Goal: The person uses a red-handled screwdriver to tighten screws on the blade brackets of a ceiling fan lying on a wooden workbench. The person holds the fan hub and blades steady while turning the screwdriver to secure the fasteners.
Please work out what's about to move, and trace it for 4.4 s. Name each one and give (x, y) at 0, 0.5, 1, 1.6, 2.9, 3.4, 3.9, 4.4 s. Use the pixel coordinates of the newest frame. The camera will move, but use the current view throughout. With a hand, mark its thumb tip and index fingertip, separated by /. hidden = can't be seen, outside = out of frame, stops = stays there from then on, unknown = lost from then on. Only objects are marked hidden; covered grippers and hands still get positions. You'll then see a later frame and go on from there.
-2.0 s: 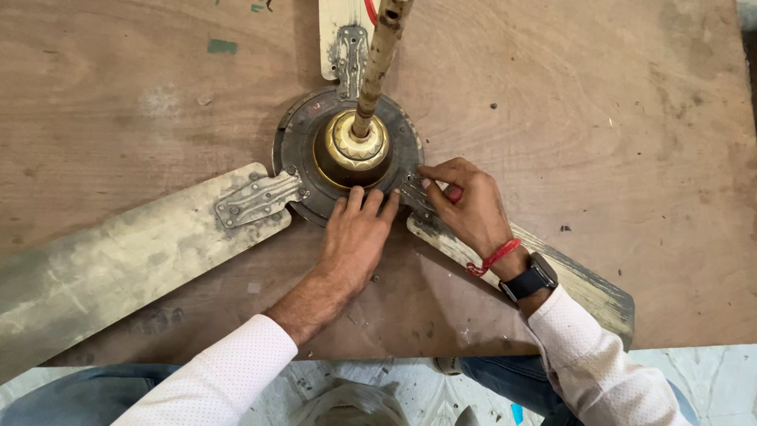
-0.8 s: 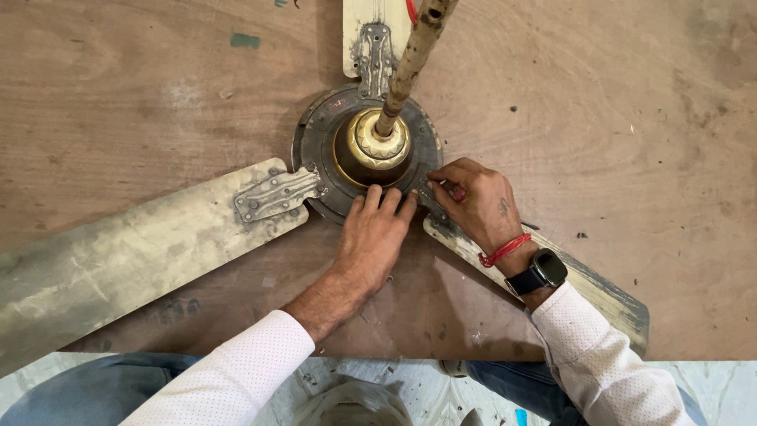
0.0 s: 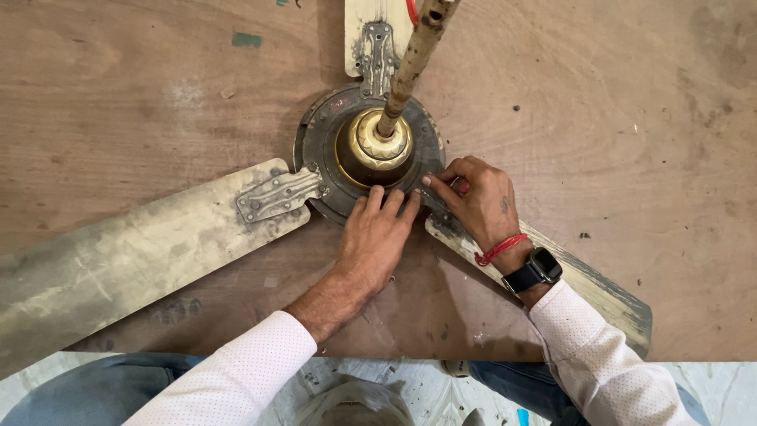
red-handled screwdriver: (461, 187) (465, 189) (479, 185) (513, 191) (497, 188) (493, 186) (485, 191) (488, 189)
right hand: (429, 181)/(444, 179) (429, 192)/(435, 169) (443, 181)/(449, 164) (500, 177)/(508, 141) (504, 185)/(527, 171) (500, 185)/(523, 169) (485, 195)/(506, 175) (500, 195)/(534, 147)

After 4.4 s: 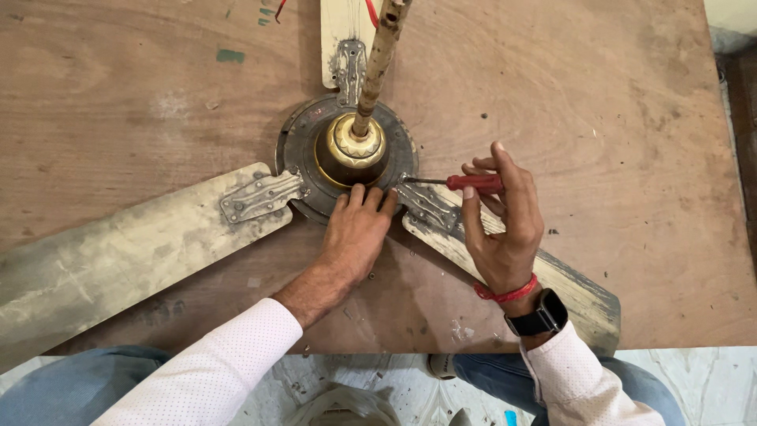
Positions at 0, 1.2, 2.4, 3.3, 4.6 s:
right hand: (471, 188)/(495, 141) (478, 185)/(503, 179) (477, 186)/(502, 179) (488, 183)/(516, 189) (472, 179)/(498, 160)

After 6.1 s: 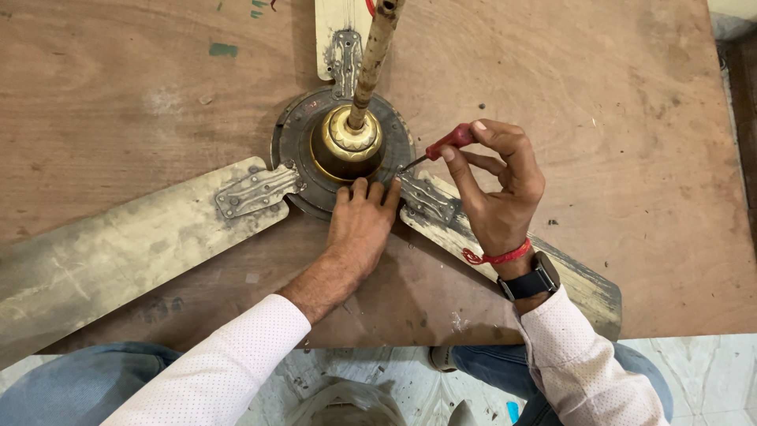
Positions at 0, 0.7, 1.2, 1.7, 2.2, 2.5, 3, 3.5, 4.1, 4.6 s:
right hand: (451, 149)/(474, 129) (449, 148)/(469, 129) (453, 145)/(474, 128) (453, 147)/(474, 127) (454, 147)/(470, 129) (444, 155)/(466, 142) (441, 157)/(465, 148) (440, 157)/(467, 156) (452, 155)/(473, 154) (455, 151)/(474, 157)

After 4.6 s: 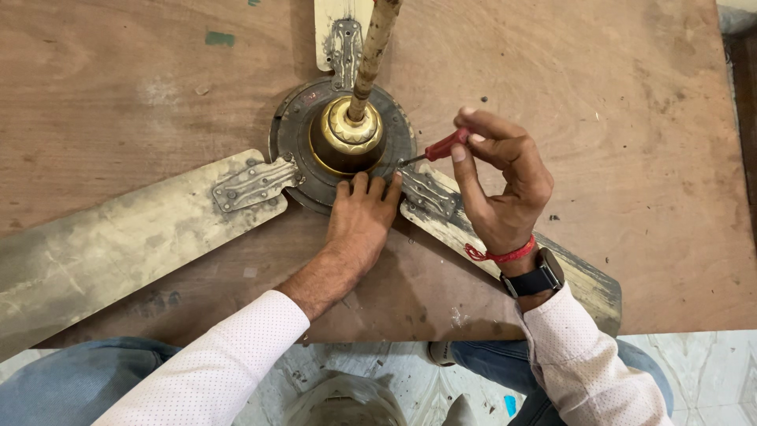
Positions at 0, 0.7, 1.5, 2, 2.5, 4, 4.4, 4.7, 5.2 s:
right hand: (459, 145)/(479, 152) (452, 145)/(478, 148) (451, 148)/(480, 149) (451, 148)/(481, 147) (453, 145)/(481, 146) (446, 149)/(471, 143) (453, 146)/(476, 143) (456, 147)/(471, 137) (458, 145)/(469, 135)

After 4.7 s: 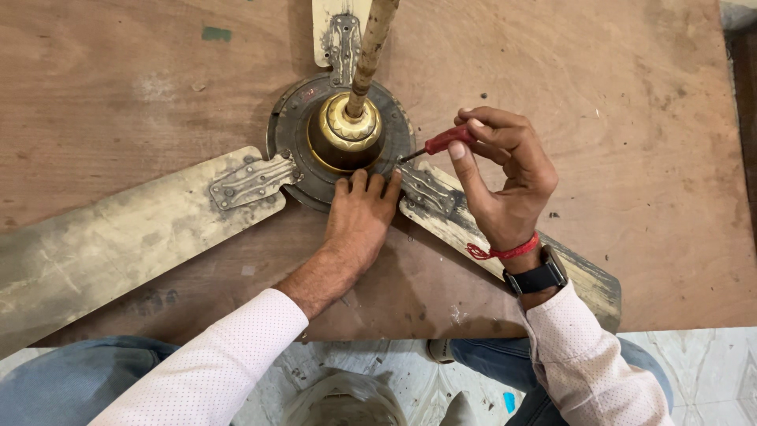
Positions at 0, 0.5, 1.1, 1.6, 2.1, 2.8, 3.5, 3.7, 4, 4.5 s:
right hand: (457, 144)/(472, 134) (459, 141)/(470, 132) (458, 142)/(470, 135) (458, 140)/(470, 132) (459, 140)/(469, 135) (455, 141)/(465, 130) (459, 137)/(468, 123) (459, 138)/(472, 123) (463, 137)/(473, 118) (464, 135)/(478, 124)

